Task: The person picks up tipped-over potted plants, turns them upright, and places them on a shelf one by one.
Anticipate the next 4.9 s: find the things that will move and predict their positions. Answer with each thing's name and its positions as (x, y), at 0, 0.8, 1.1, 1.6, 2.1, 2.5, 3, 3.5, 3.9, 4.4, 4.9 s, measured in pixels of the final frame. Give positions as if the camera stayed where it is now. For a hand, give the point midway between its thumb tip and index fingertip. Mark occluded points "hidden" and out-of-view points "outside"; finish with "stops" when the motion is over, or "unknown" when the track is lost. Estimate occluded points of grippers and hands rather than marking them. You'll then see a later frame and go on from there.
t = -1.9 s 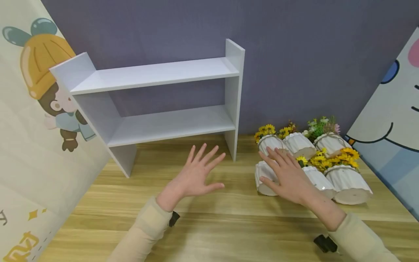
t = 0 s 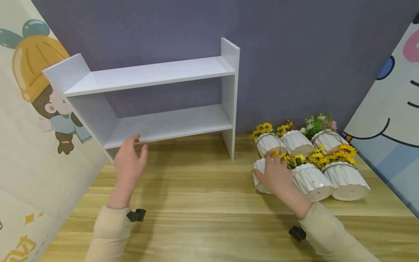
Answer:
white ribbed pot with red succulent: (263, 177) (263, 177) (263, 177) (261, 178) (258, 178) stops
left hand: (142, 140) (106, 136) (95, 134) (87, 128) (84, 128) stops
right hand: (264, 162) (263, 164) (262, 165) (260, 169) (257, 173) (256, 175) stops

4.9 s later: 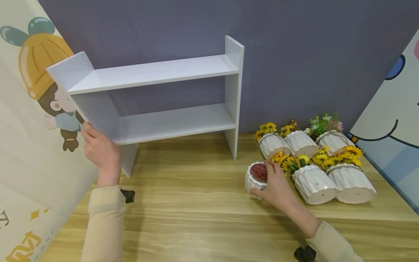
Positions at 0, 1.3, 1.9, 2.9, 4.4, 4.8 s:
white ribbed pot with red succulent: (258, 180) (258, 182) (252, 175) (239, 147) (189, 110) (174, 92)
right hand: (261, 177) (258, 175) (252, 168) (239, 141) (185, 101) (168, 83)

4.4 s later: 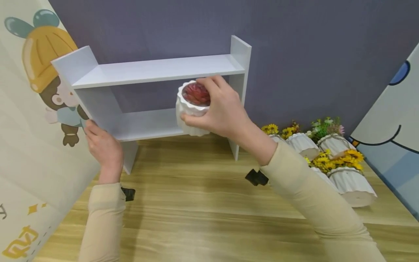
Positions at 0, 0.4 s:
white ribbed pot with red succulent: (194, 108) (181, 90)
right hand: (191, 99) (175, 81)

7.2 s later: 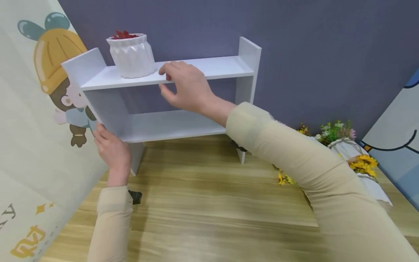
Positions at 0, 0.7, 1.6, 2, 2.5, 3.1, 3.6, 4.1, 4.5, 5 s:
right hand: (161, 79) (186, 101) (226, 134) (244, 147) (261, 155) (279, 162) (300, 161) (312, 166) (318, 174) (316, 182)

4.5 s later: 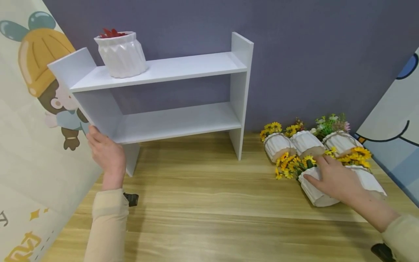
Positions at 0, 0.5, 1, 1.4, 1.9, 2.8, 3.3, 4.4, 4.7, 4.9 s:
white ribbed pot with yellow daisies: (315, 183) (314, 183) (314, 184) (310, 183) (305, 182) (302, 181) (304, 181) (302, 184) stops
right hand: (313, 169) (312, 176) (311, 179) (310, 179) (307, 179) (309, 179) (308, 179) (299, 188) (308, 193) (309, 193)

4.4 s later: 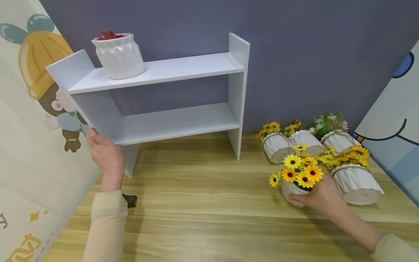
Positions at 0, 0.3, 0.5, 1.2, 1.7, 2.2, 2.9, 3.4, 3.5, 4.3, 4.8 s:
white ribbed pot with yellow daisies: (298, 183) (298, 183) (297, 183) (291, 180) (292, 180) (287, 179) (282, 173) (271, 162) (269, 159) (248, 142) (235, 130)
right hand: (296, 187) (306, 192) (307, 192) (302, 184) (300, 187) (297, 185) (289, 179) (278, 166) (276, 163) (255, 148) (241, 135)

